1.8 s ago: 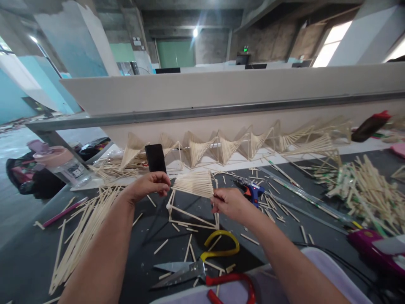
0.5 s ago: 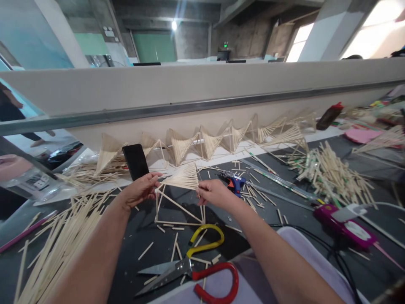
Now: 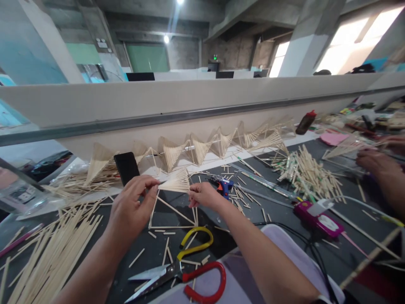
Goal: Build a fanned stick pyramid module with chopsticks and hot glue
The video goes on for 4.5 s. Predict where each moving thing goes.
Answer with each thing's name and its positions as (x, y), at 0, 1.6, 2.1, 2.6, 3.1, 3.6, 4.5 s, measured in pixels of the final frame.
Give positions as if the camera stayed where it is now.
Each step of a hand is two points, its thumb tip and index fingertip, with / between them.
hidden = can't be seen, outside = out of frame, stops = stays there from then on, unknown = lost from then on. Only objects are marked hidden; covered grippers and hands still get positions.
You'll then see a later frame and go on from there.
fanned chopstick pyramid frame: (174, 198) (169, 195) (170, 194) (169, 193) (169, 192) (173, 174) (168, 184)
right hand: (189, 194)/(191, 199) (189, 199)/(184, 200) (207, 170)/(208, 182) (184, 194)/(181, 191) (185, 193)/(182, 190) (193, 187)/(189, 182) (191, 190)/(186, 184)

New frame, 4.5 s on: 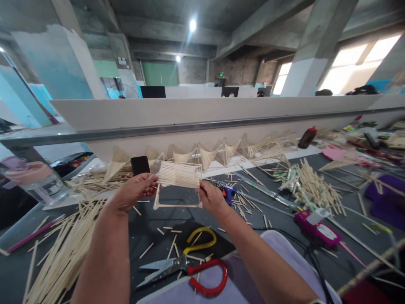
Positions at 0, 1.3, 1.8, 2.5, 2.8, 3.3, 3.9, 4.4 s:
fanned chopstick pyramid frame: (179, 183) (182, 188) (184, 195) stops
left hand: (157, 176)/(158, 181) (166, 178)/(167, 185) (170, 183)/(171, 189) stops
right hand: (198, 189)/(194, 185) (199, 188)/(196, 187) (199, 189)/(197, 190) (198, 190)/(196, 189) (197, 190)/(198, 190) (204, 183)/(200, 185) (198, 188)/(197, 186) (198, 188)/(196, 189)

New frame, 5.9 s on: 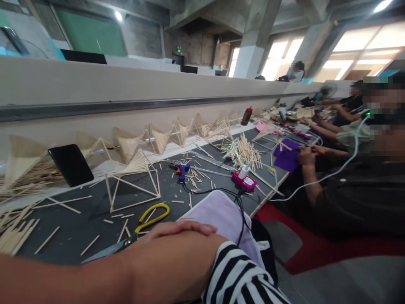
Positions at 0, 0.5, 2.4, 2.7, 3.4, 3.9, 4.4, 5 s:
single wooden chopstick: hidden hidden hidden (130, 198) (123, 172) (129, 172) (133, 173) (133, 173)

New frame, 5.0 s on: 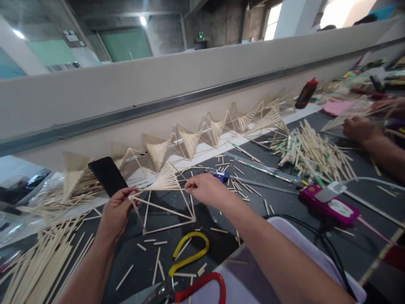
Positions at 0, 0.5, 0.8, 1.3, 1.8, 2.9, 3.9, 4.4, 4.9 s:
fanned chopstick pyramid frame: (166, 200) (166, 199) (165, 200) (164, 201) (164, 200) (151, 208) (153, 206) stops
single wooden chopstick: (161, 189) (161, 189) (160, 189) (159, 189) (159, 189) (155, 201) (156, 197) stops
right hand: (188, 190)/(184, 191) (188, 190)/(184, 191) (186, 189)/(183, 190) (183, 188)/(180, 188) (182, 188)/(180, 192) (176, 216)/(178, 216) (178, 208)/(179, 210) (175, 205)/(180, 209) (176, 203)/(179, 205)

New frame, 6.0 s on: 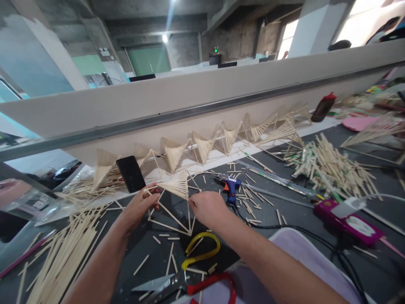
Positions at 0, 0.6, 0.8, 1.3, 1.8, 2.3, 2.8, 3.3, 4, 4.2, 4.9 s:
right hand: (193, 202)/(194, 206) (192, 201)/(194, 205) (192, 201)/(194, 204) (193, 201)/(193, 204) (192, 201)/(193, 204) (191, 201)/(191, 196) (191, 201)/(188, 197) (194, 202)/(195, 205) stops

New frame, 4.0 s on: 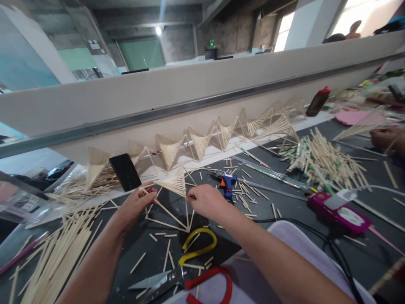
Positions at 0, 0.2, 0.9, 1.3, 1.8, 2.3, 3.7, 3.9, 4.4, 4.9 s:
fanned chopstick pyramid frame: (170, 198) (170, 197) (171, 197) (171, 197) (170, 199) (170, 198) (168, 200) (166, 186) (164, 184) (171, 198)
single wooden chopstick: (171, 190) (171, 190) (172, 190) (175, 196) (177, 198) (175, 190) hidden (185, 155) (192, 154) (186, 160)
left hand: (157, 191)/(156, 183) (157, 192)/(156, 183) (158, 192)/(158, 184) (158, 192)/(159, 188) (158, 194)/(157, 200) (158, 193)/(160, 195) (153, 192)/(155, 182) (149, 197)/(152, 185) (146, 208)/(149, 189) (155, 190)/(153, 178)
right hand: (190, 199)/(189, 201) (191, 200)/(189, 202) (191, 197)/(190, 200) (196, 197)/(196, 200) (203, 198)/(199, 201) (196, 197)/(192, 199) (196, 178)/(191, 170) (194, 176)/(186, 169) (200, 175)/(190, 170) (192, 178)/(185, 171)

